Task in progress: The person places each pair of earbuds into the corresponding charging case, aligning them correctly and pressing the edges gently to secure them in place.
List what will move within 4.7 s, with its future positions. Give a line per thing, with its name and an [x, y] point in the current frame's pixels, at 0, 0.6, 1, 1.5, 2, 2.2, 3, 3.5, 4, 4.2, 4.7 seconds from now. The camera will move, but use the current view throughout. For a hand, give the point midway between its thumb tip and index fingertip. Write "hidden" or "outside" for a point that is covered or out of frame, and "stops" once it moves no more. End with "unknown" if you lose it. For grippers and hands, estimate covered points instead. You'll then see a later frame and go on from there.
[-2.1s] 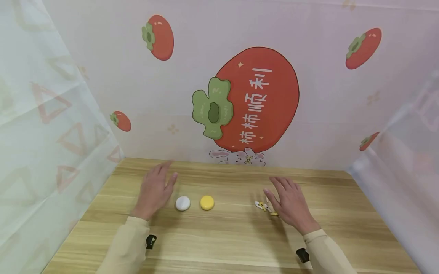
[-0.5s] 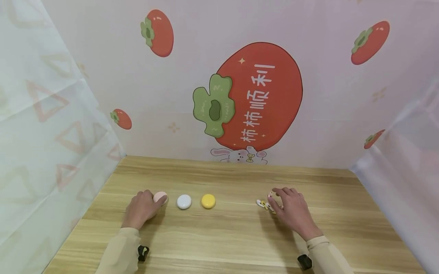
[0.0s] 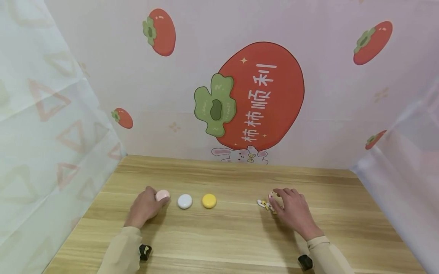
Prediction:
pink earbud charging case: [163, 196] [164, 195] [167, 190] [175, 186] [183, 185] [188, 185] [214, 189] [224, 196] [230, 200] stops
left hand: [160, 199] [161, 197] [164, 193] [171, 190] [179, 189] [185, 190] [211, 194] [222, 201] [227, 204] [228, 204] [230, 202]
right hand: [273, 197] [272, 197] [271, 197] [270, 196] [269, 196] [267, 196] [249, 199] [238, 199] [235, 201] [236, 202] [238, 199]

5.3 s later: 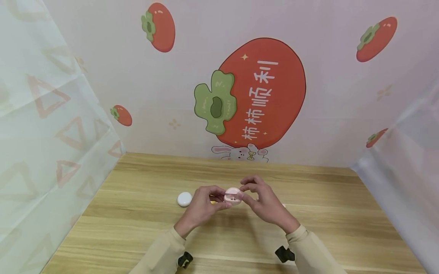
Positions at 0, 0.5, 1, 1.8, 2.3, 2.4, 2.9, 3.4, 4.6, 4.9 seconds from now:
right hand: [238, 196] [238, 195] [239, 193] [264, 183] [272, 187] [272, 188] [272, 192] [271, 194] [268, 191] [265, 188]

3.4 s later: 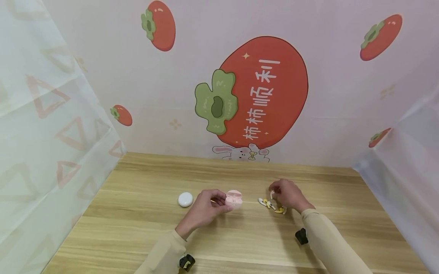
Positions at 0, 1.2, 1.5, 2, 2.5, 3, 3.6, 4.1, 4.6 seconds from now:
pink earbud: [272, 194] [269, 191] [266, 189] [264, 188] [260, 187] [257, 186] stops
right hand: [272, 195] [269, 192] [267, 189] [262, 187] [259, 188] [256, 187] stops

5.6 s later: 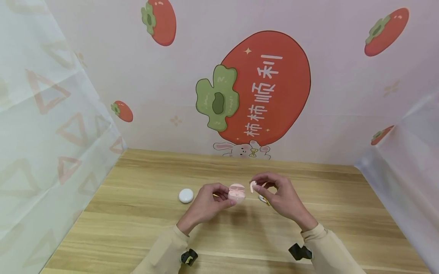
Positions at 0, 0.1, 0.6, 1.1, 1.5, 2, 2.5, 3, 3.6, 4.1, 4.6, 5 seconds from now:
pink earbud: [252, 186] [252, 185] [250, 185] [249, 184] [248, 185] [250, 185] [248, 186] [249, 188] [248, 189] [247, 190] stops
right hand: [253, 185] [252, 185] [250, 185] [251, 184] [249, 186] [250, 185] [248, 188] [248, 190] [250, 191] [249, 192] [248, 192] [245, 191]

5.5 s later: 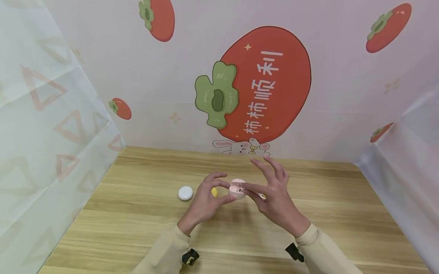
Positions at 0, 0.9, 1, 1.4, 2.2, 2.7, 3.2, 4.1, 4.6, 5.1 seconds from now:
pink earbud: hidden hidden hidden hidden [284, 201] [284, 201] [284, 204] [276, 197] [269, 190] [263, 187]
right hand: [243, 191] [260, 186] [264, 187] [279, 194] [286, 202] [285, 204] [287, 206] [281, 200] [275, 194] [268, 191]

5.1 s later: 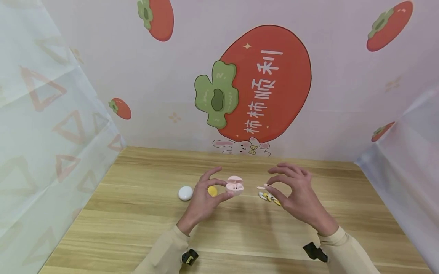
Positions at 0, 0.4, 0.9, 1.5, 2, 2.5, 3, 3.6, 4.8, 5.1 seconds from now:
pink earbud charging case: [235, 185] [235, 185] [235, 185] [225, 175] [227, 176] [227, 178] [227, 178] stops
pink earbud: [238, 186] [239, 187] [239, 187] [229, 176] [230, 177] [231, 178] [231, 179] stops
pink earbud: [263, 187] [261, 186] [256, 186] [243, 204] [243, 204] [243, 204] [243, 203] [244, 202] [244, 196] [247, 189]
left hand: [231, 193] [232, 193] [232, 192] [222, 182] [223, 184] [224, 185] [224, 185] stops
right hand: [269, 190] [265, 189] [265, 188] [259, 193] [250, 203] [244, 207] [242, 206] [244, 206] [244, 200] [247, 194]

